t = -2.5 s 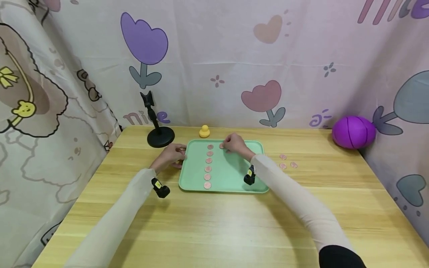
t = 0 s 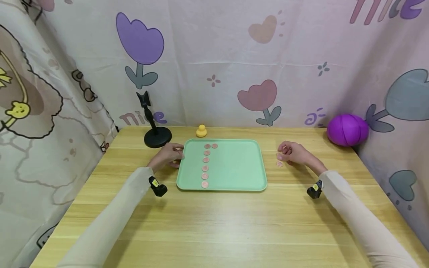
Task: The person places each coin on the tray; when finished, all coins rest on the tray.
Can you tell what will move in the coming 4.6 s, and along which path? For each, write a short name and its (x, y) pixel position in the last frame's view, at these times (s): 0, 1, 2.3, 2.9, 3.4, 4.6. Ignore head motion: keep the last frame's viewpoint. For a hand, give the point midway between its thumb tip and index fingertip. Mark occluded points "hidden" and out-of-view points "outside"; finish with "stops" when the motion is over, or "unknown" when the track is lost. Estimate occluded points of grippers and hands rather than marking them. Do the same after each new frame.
pink coin: (280, 156) (250, 148) (215, 152) stops
right hand: (276, 156) (247, 148) (212, 154) (221, 148) (252, 144) (285, 151)

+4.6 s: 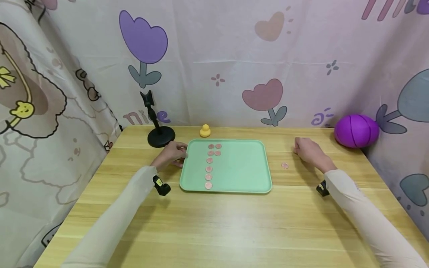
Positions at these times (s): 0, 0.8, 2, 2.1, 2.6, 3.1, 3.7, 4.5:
pink coin: hidden (235, 157) (222, 162) stops
pink coin: (285, 165) (285, 165) (285, 165) (285, 165) (285, 165) (286, 166) (276, 156) hidden
right hand: (291, 152) (231, 157) (226, 155) (232, 153) (267, 152) (282, 166) (273, 157) unknown

